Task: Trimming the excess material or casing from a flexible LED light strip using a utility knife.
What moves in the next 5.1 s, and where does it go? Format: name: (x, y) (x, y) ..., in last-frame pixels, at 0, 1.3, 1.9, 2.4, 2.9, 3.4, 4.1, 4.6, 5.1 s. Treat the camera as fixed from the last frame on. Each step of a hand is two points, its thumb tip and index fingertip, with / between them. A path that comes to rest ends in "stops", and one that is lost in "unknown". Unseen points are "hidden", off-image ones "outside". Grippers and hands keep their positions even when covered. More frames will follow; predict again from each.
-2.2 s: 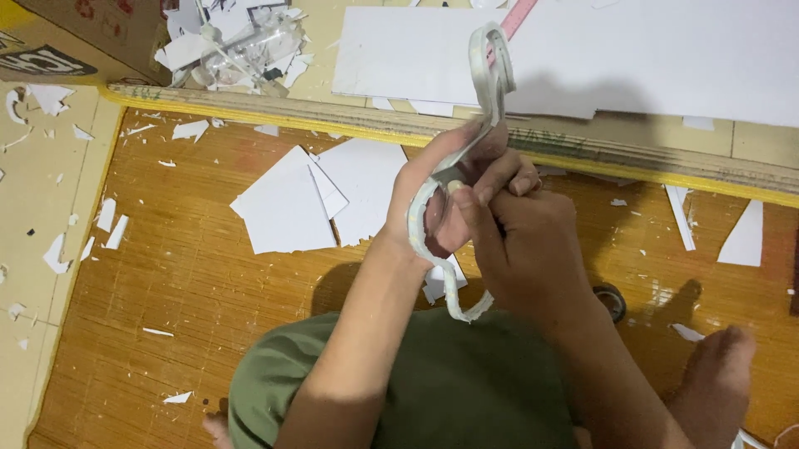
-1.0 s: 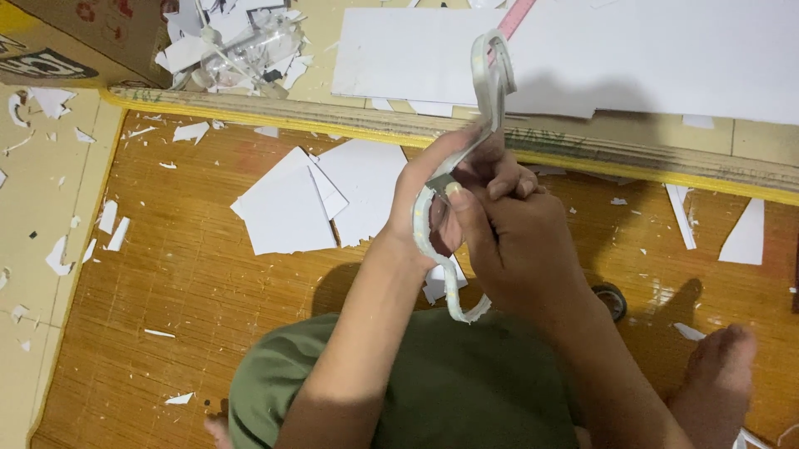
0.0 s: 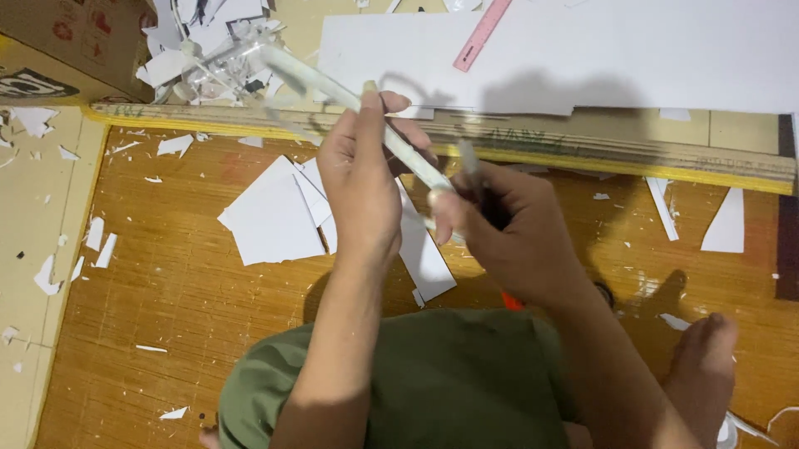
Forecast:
white flexible LED strip: (397, 142) (375, 155) (362, 120) (372, 167) (416, 149) (454, 152) (420, 151) (395, 140) (376, 139)
orange and black utility knife: (492, 210) (509, 213) (518, 207) (515, 216) (532, 213) (539, 205) (530, 211) (503, 244) (509, 227)
left hand: (369, 102)/(407, 106) (317, 106)/(400, 115) (390, 121)/(438, 174) (313, 109)/(380, 159) (363, 111)/(429, 145) (442, 136)/(459, 160) (386, 108)/(420, 122) (352, 114)/(392, 110) (345, 103)/(363, 125)
right hand: (444, 206)/(441, 216) (454, 222)/(456, 219) (459, 214)/(473, 220) (458, 229)/(483, 231) (463, 221)/(470, 219) (470, 205)/(489, 208) (464, 216)/(474, 227) (461, 211)/(457, 238) (444, 229)/(460, 226)

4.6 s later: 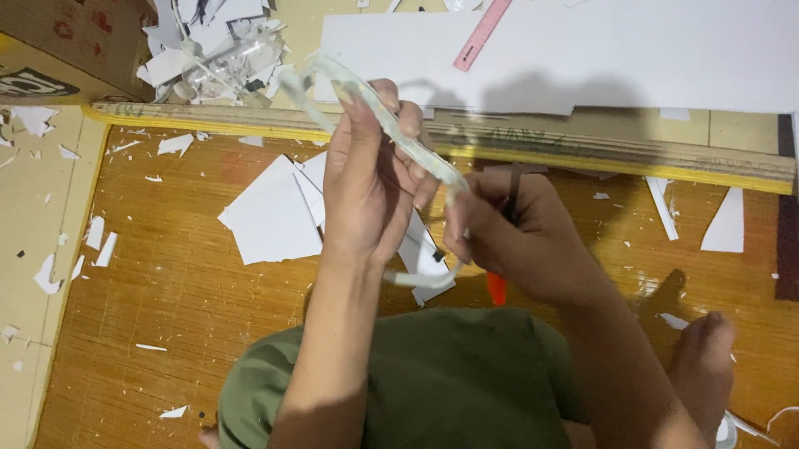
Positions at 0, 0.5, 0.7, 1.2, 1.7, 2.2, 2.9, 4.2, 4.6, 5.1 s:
white flexible LED strip: (395, 132) (375, 131) (403, 133) (386, 145) (393, 133) (397, 168) (421, 171) (405, 244) (424, 187) (399, 205)
orange and black utility knife: (503, 237) (509, 220) (541, 212) (524, 240) (513, 221) (481, 233) (433, 205) (414, 225) (426, 227) (439, 209)
left hand: (350, 105)/(391, 101) (343, 94)/(362, 117) (379, 100)/(390, 123) (374, 102)/(365, 134) (360, 90)/(393, 113) (366, 98)/(407, 108) (386, 100)/(424, 112) (386, 126)/(420, 137) (388, 111)/(426, 121) (388, 99)/(431, 91)
right hand: (461, 203)/(457, 231) (444, 223)/(459, 220) (484, 214)/(489, 205) (455, 267)/(455, 279) (445, 236)/(454, 243) (455, 228)/(449, 253) (444, 193)/(452, 235) (427, 209)/(443, 259) (436, 210)/(458, 256) (454, 189)/(468, 235)

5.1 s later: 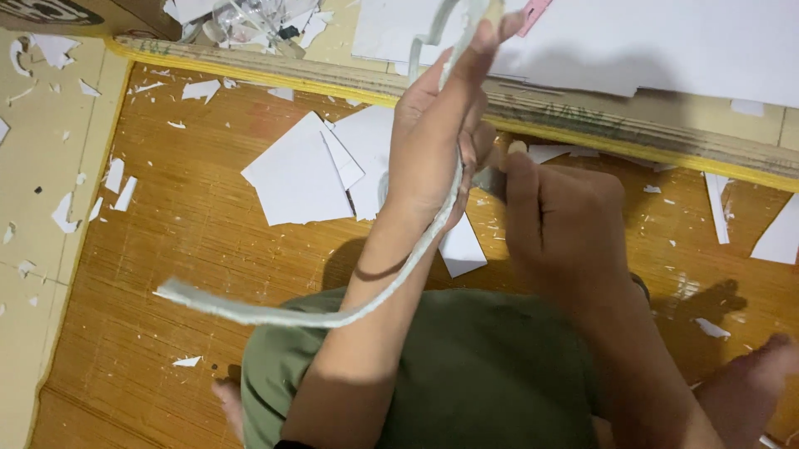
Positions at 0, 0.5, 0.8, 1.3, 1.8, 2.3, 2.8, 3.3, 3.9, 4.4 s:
white flexible LED strip: (457, 175) (460, 168) (456, 170) (454, 175) (444, 153) (447, 122) (442, 119) (450, 125) stops
orange and black utility knife: (497, 185) (480, 190) (470, 191) (471, 190) (462, 199) (461, 201) (451, 203) (456, 206) (452, 204) (447, 210)
left hand: (468, 49)/(510, 45) (496, 69)/(518, 42) (498, 66)/(528, 47) (488, 68)/(513, 63) (415, 47)/(458, 64) (443, 40)/(469, 82) (438, 44)/(460, 85) (453, 47)/(468, 92) (447, 43)/(467, 93) (442, 50)/(464, 100)
right hand: (518, 163)/(525, 216) (500, 170)/(503, 205) (490, 176)/(497, 215) (488, 178)/(494, 220) (476, 186)/(494, 228) (477, 191)/(480, 227) (469, 199)/(477, 243) (474, 198)/(485, 234) (471, 194)/(478, 229) (464, 203)/(468, 226)

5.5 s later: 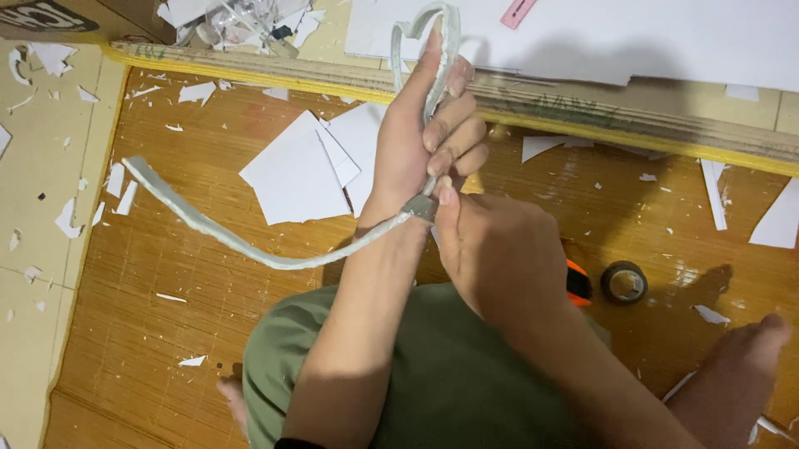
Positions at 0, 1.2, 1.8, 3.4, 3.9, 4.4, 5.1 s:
white flexible LED strip: (429, 112) (435, 169) (442, 52) (349, 91) (473, 37) (641, 70) (596, 91)
orange and black utility knife: (431, 211) (476, 270) (464, 299) (577, 259) (677, 181) (655, 184) (570, 204)
left hand: (422, 40)/(448, 84) (415, 26)/(469, 61) (407, 28)/(468, 72) (311, 34)/(353, 54) (447, 49)/(460, 103) (566, 165)/(525, 189) (559, 116)/(537, 163)
right hand: (449, 199)/(463, 231) (419, 226)/(435, 256) (397, 251)/(420, 281) (540, 235)/(555, 267) (783, 49)/(697, 95) (605, 99)/(595, 120) (622, 78)/(593, 112)

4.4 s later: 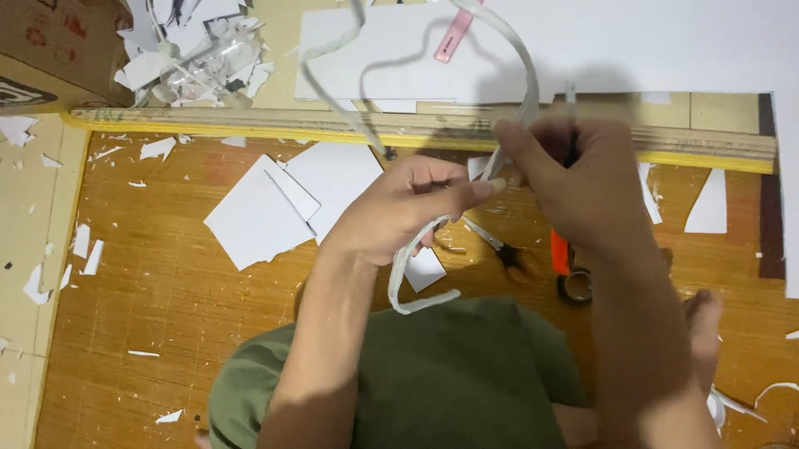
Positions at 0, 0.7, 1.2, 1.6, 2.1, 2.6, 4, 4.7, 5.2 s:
white flexible LED strip: (527, 106) (503, 124) (460, 114) (445, 106) (434, 99) (414, 80) (410, 115) (395, 141) (421, 159)
orange and black utility knife: (564, 200) (503, 223) (527, 209) (508, 186) (533, 145) (480, 200) (462, 198) (468, 211) (497, 196)
left hand: (477, 193)/(445, 218) (472, 149)/(461, 192) (445, 132)/(455, 167) (437, 129)/(464, 148) (421, 120)/(431, 162) (410, 122)/(441, 147) (389, 109)/(404, 156) (388, 118)/(395, 160) (418, 119)/(426, 154)
right hand: (508, 131)/(506, 149) (526, 110)/(508, 141) (573, 94)/(491, 133) (583, 87)/(526, 144) (613, 114)/(552, 111) (422, 208)/(443, 194) (428, 191)/(445, 211) (430, 208)/(465, 230) (428, 199)/(448, 196)

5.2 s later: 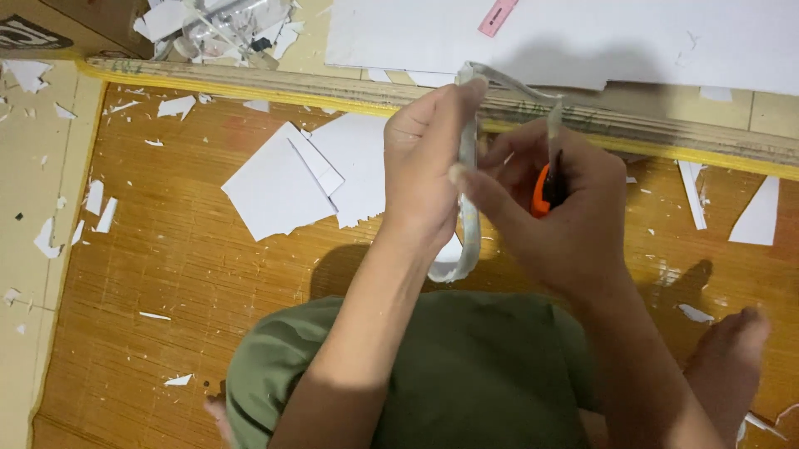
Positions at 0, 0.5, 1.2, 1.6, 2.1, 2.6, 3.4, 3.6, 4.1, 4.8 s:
white flexible LED strip: (468, 137) (475, 131) (483, 137) (459, 118) (472, 106) (462, 109) (456, 113) (458, 119) (421, 118) (443, 140)
orange and black utility knife: (549, 185) (514, 193) (553, 175) (557, 175) (520, 183) (499, 198) (477, 210) (465, 215) (459, 233) (500, 245)
left hand: (471, 91)/(476, 132) (471, 89)/(465, 145) (470, 84)/(490, 134) (445, 72)/(472, 125) (456, 77)/(477, 124) (449, 78)/(464, 127) (448, 76)/(454, 128) (459, 78)/(459, 127) (413, 73)/(436, 102) (399, 70)/(448, 52)
right hand: (470, 182)/(493, 180) (494, 188)/(494, 162) (498, 152)/(486, 156) (510, 145)/(505, 158) (477, 167)/(482, 174) (460, 182)/(470, 212) (440, 200)/(438, 228) (433, 214)/(448, 229) (420, 247)/(450, 246) (455, 264)/(455, 249)

